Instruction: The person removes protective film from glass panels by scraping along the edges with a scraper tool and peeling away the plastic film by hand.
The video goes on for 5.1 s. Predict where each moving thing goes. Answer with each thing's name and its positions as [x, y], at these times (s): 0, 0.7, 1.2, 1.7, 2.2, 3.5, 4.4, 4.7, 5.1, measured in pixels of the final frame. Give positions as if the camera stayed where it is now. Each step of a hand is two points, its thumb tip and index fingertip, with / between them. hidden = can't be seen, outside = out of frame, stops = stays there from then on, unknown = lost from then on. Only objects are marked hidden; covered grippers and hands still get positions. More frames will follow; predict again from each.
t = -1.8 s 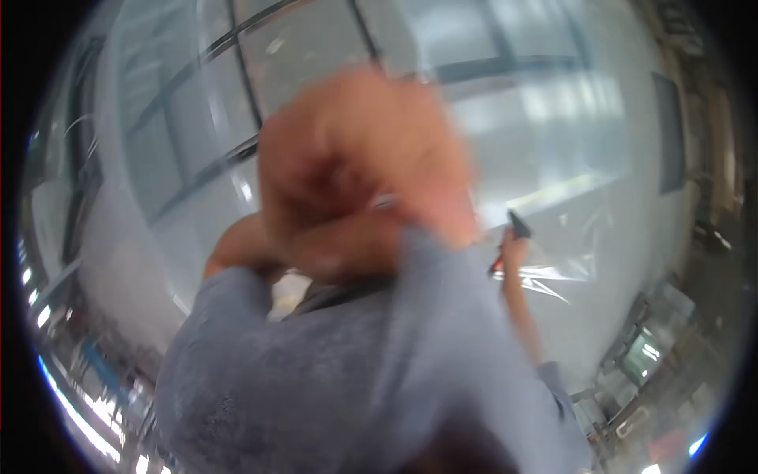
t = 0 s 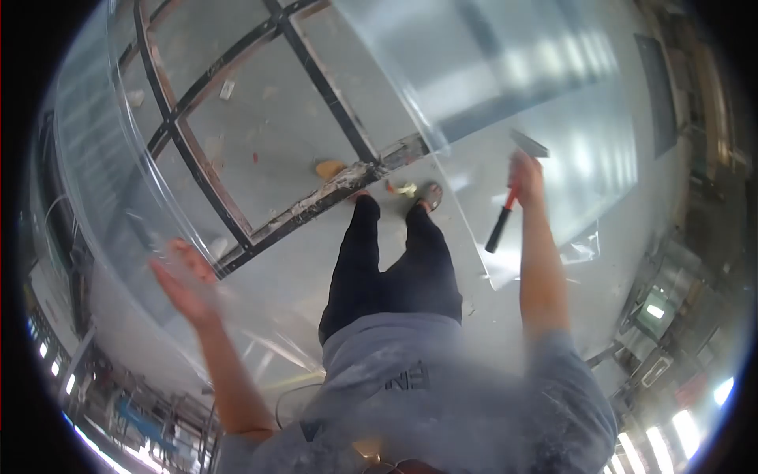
scraper with orange and black handle: [513, 192] [578, 275] [619, 246] [645, 225] [662, 209] hidden hidden hidden hidden
left hand: [182, 253]/[200, 248] [656, 397]/[693, 384] unknown
right hand: [520, 149]/[513, 158] [593, 258]/[586, 261] unknown

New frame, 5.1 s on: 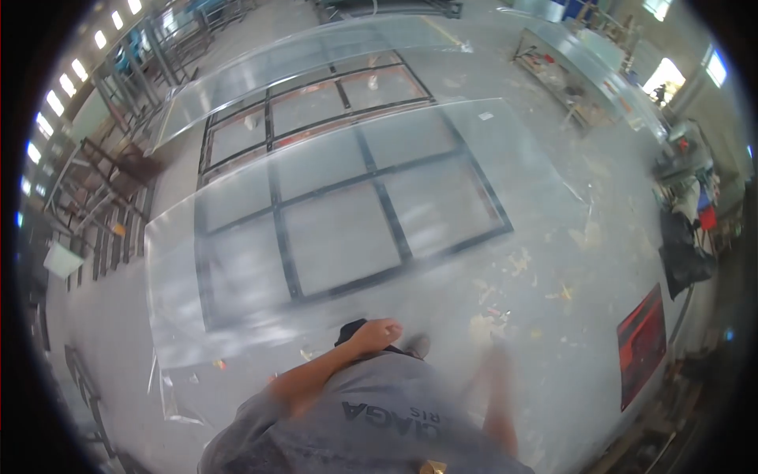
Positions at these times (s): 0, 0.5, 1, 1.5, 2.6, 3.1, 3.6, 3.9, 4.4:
scraper with orange and black handle: hidden [491, 291] hidden hidden [486, 285] [503, 280] stops
large ribbed glass panel with white label: [343, 219] [343, 219] [322, 238] [334, 234] [384, 229] [378, 232] stops
left hand: [398, 332]/[398, 330] [333, 315]/[338, 324] [306, 328]/[316, 326] [300, 325]/[309, 316] [298, 337]/[311, 329] [294, 340]/[311, 333] [291, 342]/[310, 336] [285, 342]/[306, 335] [293, 344]/[312, 339]
right hand: [484, 353]/[487, 353] [496, 265]/[489, 273] [498, 260]/[491, 260] [494, 254]/[487, 252] [496, 265]/[491, 266] [518, 261]/[509, 260] stops

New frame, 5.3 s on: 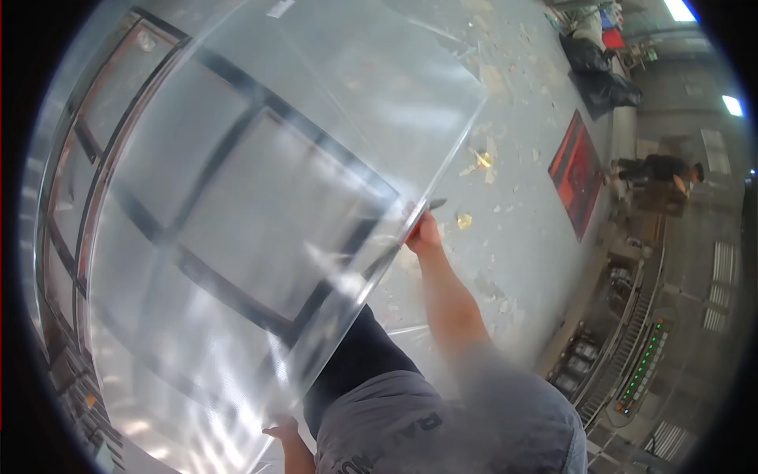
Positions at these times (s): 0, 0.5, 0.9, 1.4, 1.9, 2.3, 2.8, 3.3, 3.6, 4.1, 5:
scraper with orange and black handle: [417, 223] hidden hidden hidden hidden [560, 162] [519, 46] outside hidden hidden [142, 53]
large ribbed glass panel with white label: [243, 225] [252, 245] [243, 239] [232, 213] stops
left hand: [260, 425]/[267, 409] [256, 427]/[265, 414] [257, 425]/[266, 412] [284, 405]/[288, 392] [406, 190]/[383, 185] unknown
right hand: [422, 201]/[406, 202] [383, 207]/[380, 206] [385, 200]/[379, 200] [464, 343]/[470, 340] [513, 249]/[514, 255] [553, 161]/[554, 167] [548, 117]/[550, 121] outside outside outside [144, 51]/[137, 57]

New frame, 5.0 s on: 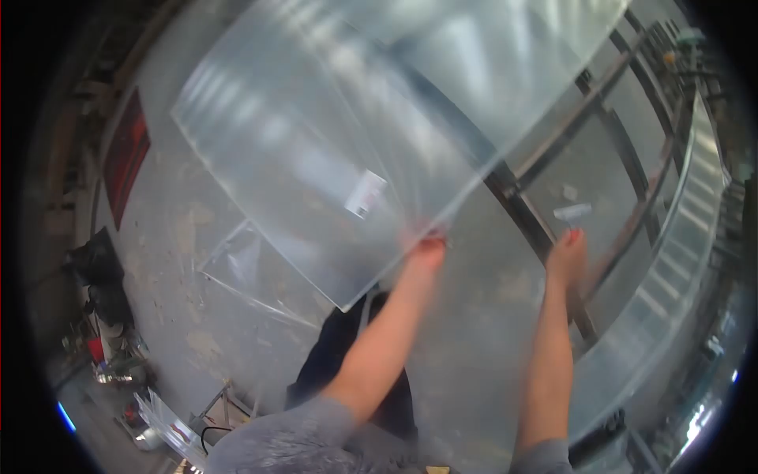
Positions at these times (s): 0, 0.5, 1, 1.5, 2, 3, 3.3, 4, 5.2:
scraper with orange and black handle: [572, 233] [572, 228] [571, 228] [572, 228] [570, 228] [570, 248] [313, 315] [201, 218] [149, 191]
left hand: [408, 219]/[416, 223] [430, 197]/[432, 197] [422, 197]/[432, 192] [441, 337]/[437, 336] [334, 204]/[308, 175] [313, 324]/[315, 314] [249, 318]/[252, 322] [180, 100]/[186, 99] [175, 128]/[174, 135]
right hand: [569, 232]/[578, 231] [566, 223]/[574, 226] [567, 223]/[574, 225] [568, 223]/[573, 225] [569, 224]/[573, 228] [562, 240]/[576, 238] [306, 308]/[314, 298] [195, 215]/[205, 212] [160, 191]/[163, 189]

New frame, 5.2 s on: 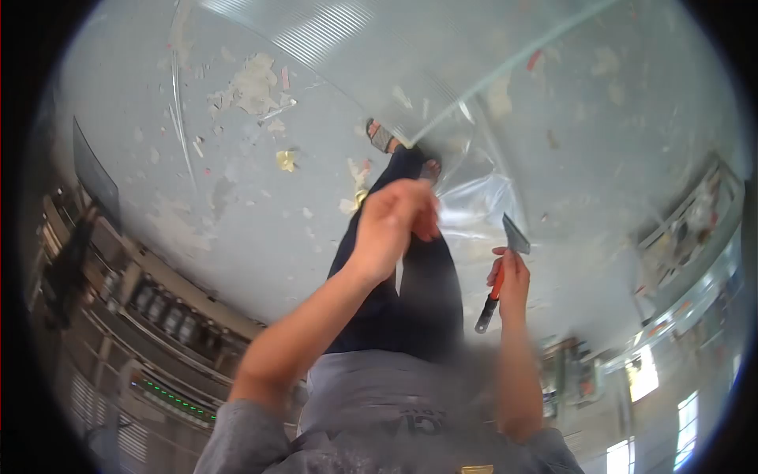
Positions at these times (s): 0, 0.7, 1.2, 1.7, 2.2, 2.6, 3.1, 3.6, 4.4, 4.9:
scraper with orange and black handle: [500, 277] [339, 240] [247, 153] [297, 103] [331, 127] [323, 126] [345, 137] [333, 155] [358, 193] [395, 165]
left hand: [425, 178]/[441, 182] [488, 24]/[539, 38] [478, 58]/[531, 65] [478, 49]/[526, 59] [483, 58]/[528, 66] [486, 57]/[531, 62] [486, 56]/[530, 61] [495, 39]/[535, 46] [500, 15]/[541, 25] outside
right hand: [506, 249]/[496, 247] [345, 235]/[352, 215] [246, 162]/[251, 133] [279, 114]/[311, 100] [304, 137]/[329, 117] [316, 139]/[339, 120] [331, 149]/[353, 130] [327, 162]/[340, 142] [350, 206]/[378, 192] [379, 188]/[398, 176]

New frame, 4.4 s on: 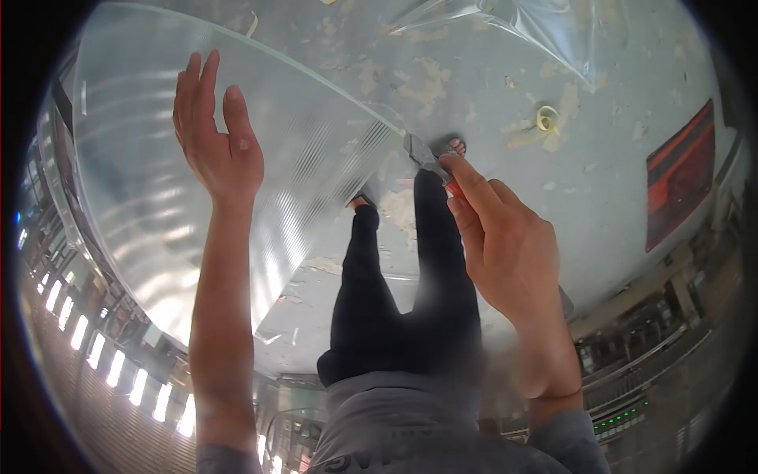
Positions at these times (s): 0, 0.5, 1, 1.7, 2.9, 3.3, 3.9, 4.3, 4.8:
scraper with orange and black handle: [450, 186] [432, 133] [477, 176] [470, 161] [460, 139] [471, 147] [406, 91] [359, 57] [330, 45]
left hand: [233, 89]/[220, 56] [200, 106]/[161, 85] [195, 109]/[161, 89] [200, 91]/[182, 66] [191, 109]/[170, 97] [195, 107]/[172, 96] [179, 136]/[168, 112] [183, 136]/[170, 109] [178, 136]/[165, 112]
right hand: [463, 198]/[454, 162] [457, 155]/[448, 128] [488, 187]/[482, 160] [483, 169]/[473, 152] [477, 152]/[460, 124] [489, 159]/[456, 125] [423, 98]/[406, 84] [376, 58]/[372, 53] [345, 43]/[339, 40]

